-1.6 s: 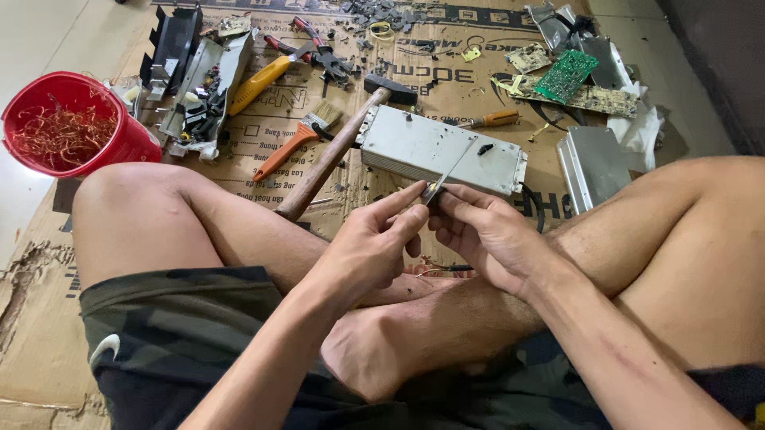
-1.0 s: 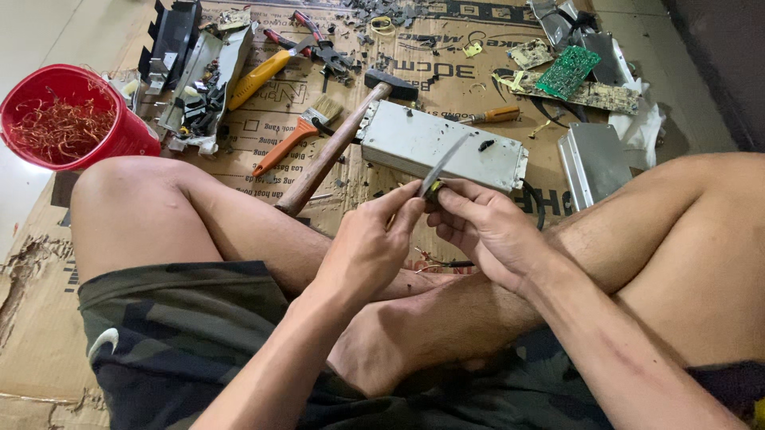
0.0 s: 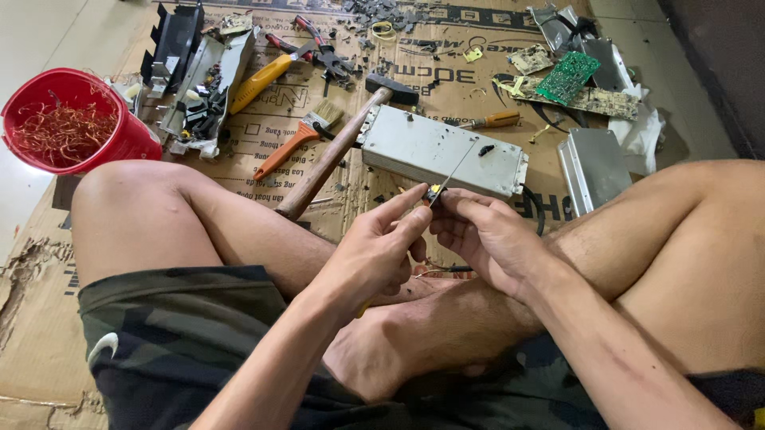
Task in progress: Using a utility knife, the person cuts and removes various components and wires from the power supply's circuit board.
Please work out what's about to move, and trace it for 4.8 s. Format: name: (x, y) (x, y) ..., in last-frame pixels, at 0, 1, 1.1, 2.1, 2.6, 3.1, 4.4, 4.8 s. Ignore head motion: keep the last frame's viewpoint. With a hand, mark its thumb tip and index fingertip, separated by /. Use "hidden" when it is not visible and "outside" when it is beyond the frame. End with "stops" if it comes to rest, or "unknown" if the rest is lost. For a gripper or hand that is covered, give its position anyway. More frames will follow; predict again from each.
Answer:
right hand: (444, 200)/(436, 197) (447, 194)/(430, 197) (452, 195)/(434, 197) (436, 209)/(438, 184) (436, 209)/(439, 186) (443, 198)/(442, 179) (454, 188)/(441, 185) (459, 189)/(443, 188)

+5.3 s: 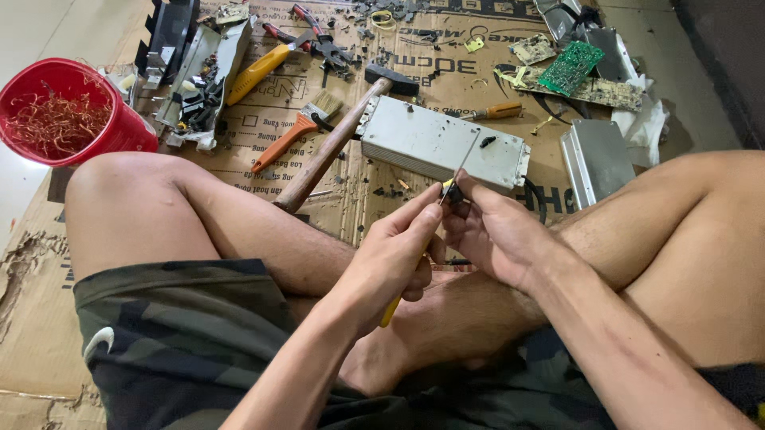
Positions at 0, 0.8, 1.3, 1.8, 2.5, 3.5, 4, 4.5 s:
small black and yellow transformer: (452, 191) (447, 188) (444, 186) (449, 175) (450, 184) (447, 188) (446, 192) (443, 191)
right hand: (459, 169)/(441, 190) (459, 171)/(450, 182) (456, 169)/(451, 182) (463, 173)/(454, 171) (459, 171)/(446, 182) (458, 176)/(443, 187) (460, 179)/(445, 191) (449, 192)/(438, 193)

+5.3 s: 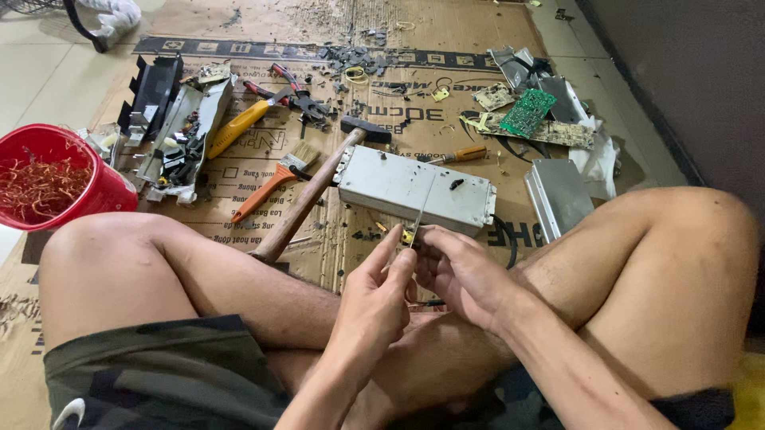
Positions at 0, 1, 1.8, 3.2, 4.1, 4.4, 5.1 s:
yellow-handled knife: (411, 242) (401, 241) (411, 239) (396, 245) (360, 251) (359, 255) (361, 258)
small black and yellow transformer: (410, 238) (407, 240) (413, 238) (424, 235) (390, 244) (393, 253) (399, 251)
left hand: (409, 253)/(399, 223) (398, 248)/(400, 227) (408, 249)/(405, 226) (428, 237)/(429, 242) (401, 243)/(389, 253) (392, 248)/(390, 261) (393, 249)/(395, 260)
right hand: (418, 236)/(411, 239) (412, 238)/(415, 237) (418, 238)/(419, 236) (434, 231)/(422, 250) (408, 243)/(404, 242) (399, 254)/(390, 249) (401, 247)/(406, 254)

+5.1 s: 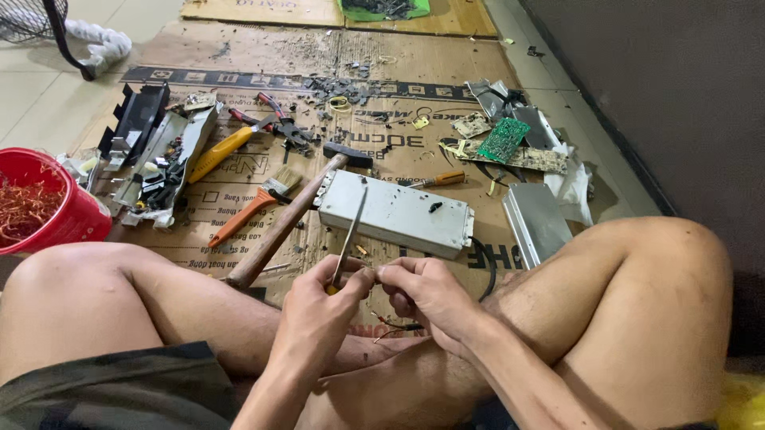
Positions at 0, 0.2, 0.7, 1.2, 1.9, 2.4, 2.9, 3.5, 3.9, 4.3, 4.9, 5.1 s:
yellow-handled knife: (335, 282) (344, 280) (353, 275) (329, 283) (326, 285) (326, 287) (323, 287) (337, 280) (363, 253) (389, 263) stops
small black and yellow transformer: (374, 275) (380, 273) (381, 268) (369, 273) (362, 276) (360, 277) (365, 277) (376, 263) (388, 259) (391, 252) stops
left hand: (367, 272)/(370, 284) (379, 273)/(384, 282) (388, 272)/(380, 279) (377, 276)/(357, 284) (354, 278)/(357, 282) (358, 283)/(362, 278) (361, 287)/(359, 281) (361, 267)/(371, 264) (362, 252)/(394, 284) (379, 273)/(382, 244) (380, 272)/(384, 245) (382, 275)/(385, 250)
right hand: (377, 271)/(382, 278) (385, 273)/(397, 283) (392, 262)/(394, 282) (376, 279)/(371, 282) (370, 279)/(374, 282) (367, 281)/(368, 270) (357, 285)/(369, 277) (381, 263)/(372, 254) (394, 254)/(382, 241) (401, 245)/(386, 249) (402, 242)/(394, 245) (403, 243)/(395, 247)

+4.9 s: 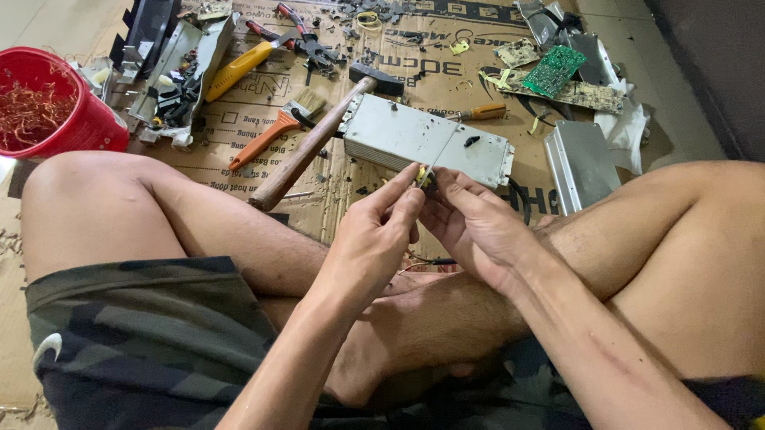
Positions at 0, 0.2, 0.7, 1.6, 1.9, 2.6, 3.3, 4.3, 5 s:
yellow-handled knife: (422, 183) (422, 184) (390, 169) (417, 188) (362, 203) (359, 184) (358, 185) (418, 190) (416, 189)
small black and yellow transformer: (426, 179) (425, 181) (423, 178) (426, 188) (420, 183) (406, 191) (418, 183) (425, 191) (421, 185)
left hand: (415, 196)/(419, 169) (416, 200)/(419, 175) (384, 184)/(388, 163) (413, 195)/(418, 169) (414, 186)/(406, 180) (395, 200)/(398, 196) (386, 184)/(395, 206) (416, 200)/(418, 177) (411, 196)/(416, 171)
right hand: (439, 168)/(429, 172) (440, 168)/(430, 174) (440, 170)/(429, 175) (434, 170)/(424, 173) (438, 172)/(426, 177) (418, 189)/(410, 186) (434, 179)/(421, 175) stops

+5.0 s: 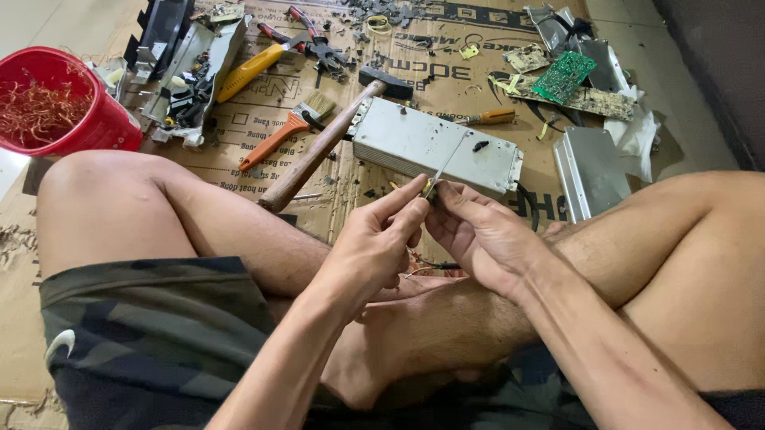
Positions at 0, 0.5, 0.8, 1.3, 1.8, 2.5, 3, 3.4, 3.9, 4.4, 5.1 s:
yellow-handled knife: (427, 193) (427, 191) (420, 185) (431, 187) (412, 182) (425, 195) (423, 195) (383, 177) (380, 203) (387, 197) hidden
small black and yellow transformer: (430, 190) (431, 195) (427, 190) (432, 187) (425, 194) (431, 198) (430, 197) (427, 193) (424, 196) (418, 201) (407, 213)
left hand: (422, 201)/(426, 176) (420, 204)/(424, 177) (416, 197)/(425, 179) (425, 197)/(429, 171) (404, 193)/(412, 178) (422, 212)/(428, 183) (417, 204)/(422, 178) (379, 188)/(384, 177) (417, 197)/(420, 192) (397, 201)/(397, 197) (395, 213)/(399, 206)
right hand: (445, 182)/(435, 182) (440, 181)/(432, 182) (437, 184)/(430, 183) (448, 178)/(438, 177) (436, 187)/(427, 188) (440, 180)/(432, 179) (438, 182)/(433, 181) (442, 190)/(430, 185) (436, 190)/(419, 181) (432, 196)/(425, 191) (415, 205)/(413, 202)

